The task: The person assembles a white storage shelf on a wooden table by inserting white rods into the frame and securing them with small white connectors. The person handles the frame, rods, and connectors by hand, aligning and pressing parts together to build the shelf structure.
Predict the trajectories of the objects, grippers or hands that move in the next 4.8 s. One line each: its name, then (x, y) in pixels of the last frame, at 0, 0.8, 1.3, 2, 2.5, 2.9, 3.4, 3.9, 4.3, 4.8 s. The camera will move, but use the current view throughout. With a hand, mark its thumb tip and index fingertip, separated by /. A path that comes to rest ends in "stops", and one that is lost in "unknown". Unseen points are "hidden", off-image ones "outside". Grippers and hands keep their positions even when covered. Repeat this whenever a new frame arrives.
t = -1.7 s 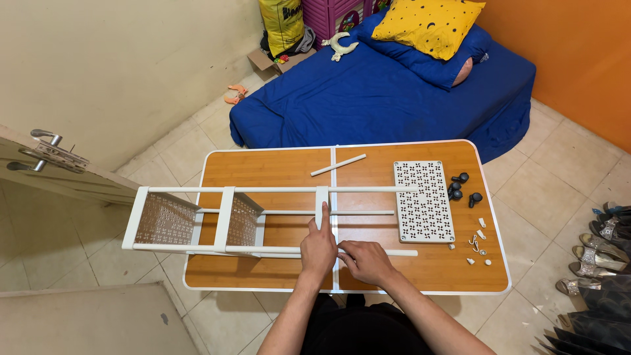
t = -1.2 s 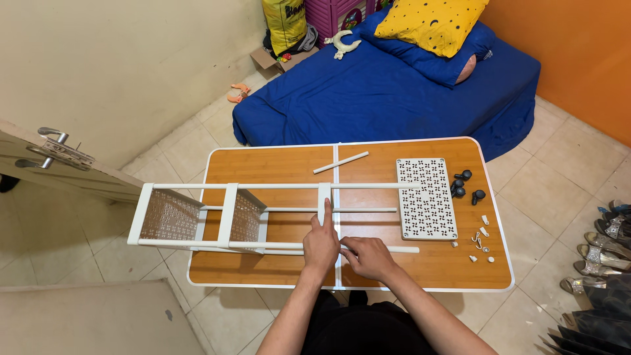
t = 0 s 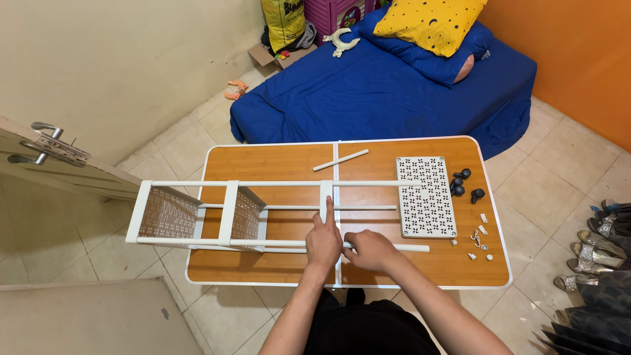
white rod: (386, 247) (385, 246) (388, 251) (385, 248) (390, 251) (387, 246) (388, 254) (389, 261) (385, 263) (368, 254)

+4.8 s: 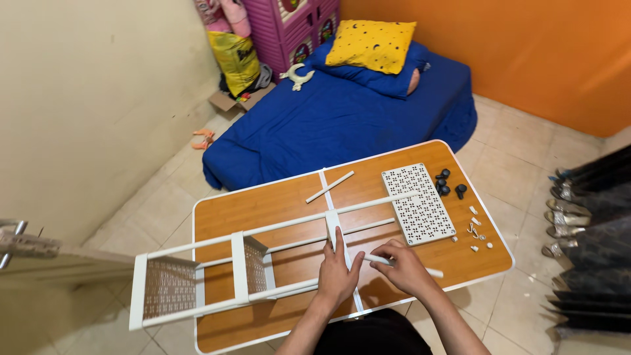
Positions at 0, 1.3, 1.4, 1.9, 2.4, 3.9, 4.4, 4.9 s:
white shelf frame: (246, 267) (248, 272) (248, 272) (248, 272) (248, 272) (260, 259) (264, 256) (255, 263)
white rod: (400, 265) (390, 217) (388, 211) (388, 193) (379, 197) (349, 194) stops
left hand: (362, 254)/(334, 226) (364, 221)/(359, 210) (361, 214)/(356, 203) (356, 198)/(353, 188) (359, 198)/(355, 189) (360, 196)/(357, 198) (360, 194)/(361, 189) (340, 218)/(341, 208)
right hand: (371, 264)/(373, 256) (441, 206)/(435, 203) (439, 204)/(433, 197) (438, 182)/(434, 176) (419, 187)/(412, 187) (381, 201)/(380, 199) (391, 204)/(383, 204) (376, 219)/(369, 217)

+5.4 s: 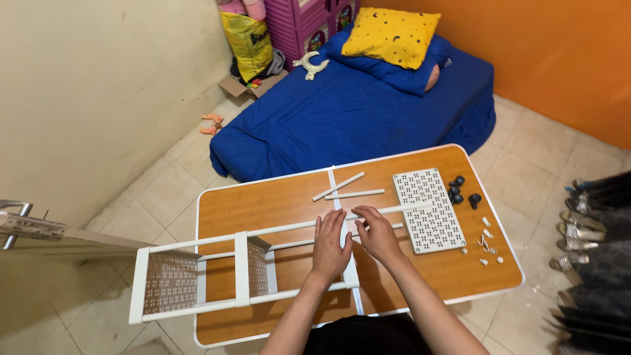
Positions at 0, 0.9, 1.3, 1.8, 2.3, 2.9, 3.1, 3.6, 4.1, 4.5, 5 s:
left hand: (348, 235)/(344, 212) (320, 229)/(299, 230) (333, 236)/(316, 240) (349, 232)/(320, 224) (349, 233)/(337, 223) (351, 235)/(331, 223) (347, 232)/(309, 225) (340, 231)/(313, 226) (353, 236)/(337, 223) (348, 225)/(342, 209) (351, 225)/(349, 217)

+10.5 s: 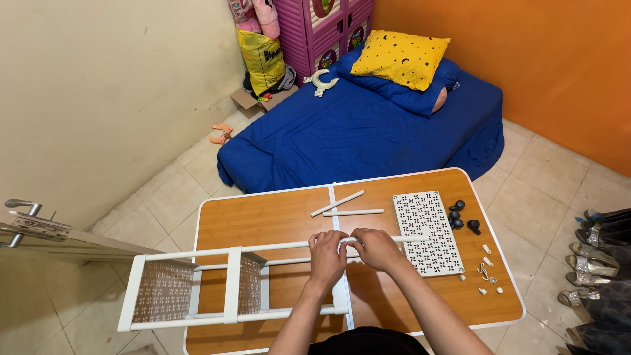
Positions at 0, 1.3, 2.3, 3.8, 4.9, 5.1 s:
white shelf frame: (241, 284) (240, 279) (242, 279) (252, 279) stops
white rod: (385, 239) (389, 252) (376, 263) (372, 246) (360, 235) (360, 235)
right hand: (353, 242)/(354, 239) (349, 240)/(353, 248) (352, 248)/(353, 257) (394, 249)/(396, 244) (392, 237)/(390, 234) (383, 237)/(378, 234)

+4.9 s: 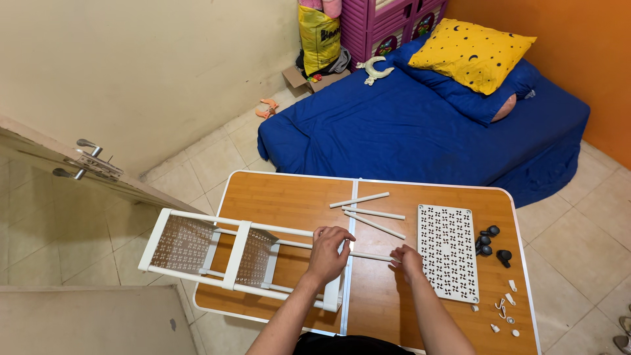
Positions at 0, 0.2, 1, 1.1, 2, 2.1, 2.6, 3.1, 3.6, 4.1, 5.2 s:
white shelf frame: (247, 257) (247, 258) (237, 260) (235, 261) (231, 263) (231, 262) (236, 269) (250, 278) (249, 275) (248, 279) (256, 246)
left hand: (347, 242)/(352, 242) (347, 243)/(352, 244) (337, 241)/(344, 241) (336, 242)/(342, 242) (313, 238)/(298, 244) (313, 246)/(298, 251) (315, 283)/(303, 291) (337, 276)/(327, 240) (328, 252)/(331, 232) (319, 230)/(330, 225) (344, 299)/(355, 283)
right hand: (399, 247)/(398, 243) (389, 244)/(385, 240) (338, 271)/(337, 258) (332, 280)/(331, 259) (325, 296)/(326, 280) (325, 305)/(327, 291) (328, 327)/(330, 319) (335, 334)/(333, 323) (341, 276)/(346, 261) (337, 287)/(340, 273) (349, 299)/(354, 289)

